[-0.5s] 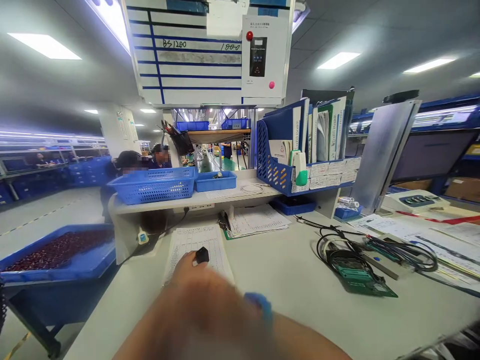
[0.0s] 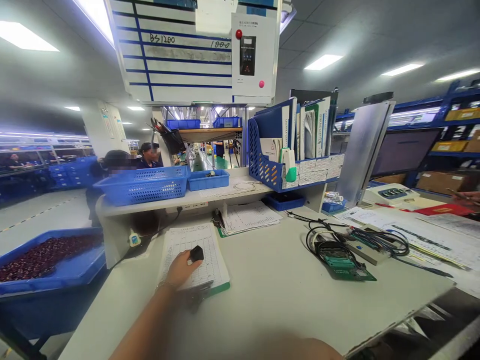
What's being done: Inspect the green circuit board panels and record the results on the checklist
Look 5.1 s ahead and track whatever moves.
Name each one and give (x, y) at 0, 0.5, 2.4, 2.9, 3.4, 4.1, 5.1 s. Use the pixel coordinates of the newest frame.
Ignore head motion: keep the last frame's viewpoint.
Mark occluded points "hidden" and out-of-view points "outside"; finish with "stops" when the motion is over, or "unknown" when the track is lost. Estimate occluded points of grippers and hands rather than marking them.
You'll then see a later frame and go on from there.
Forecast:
thin pen: hidden hidden hidden hidden hidden (222, 258) (217, 267)

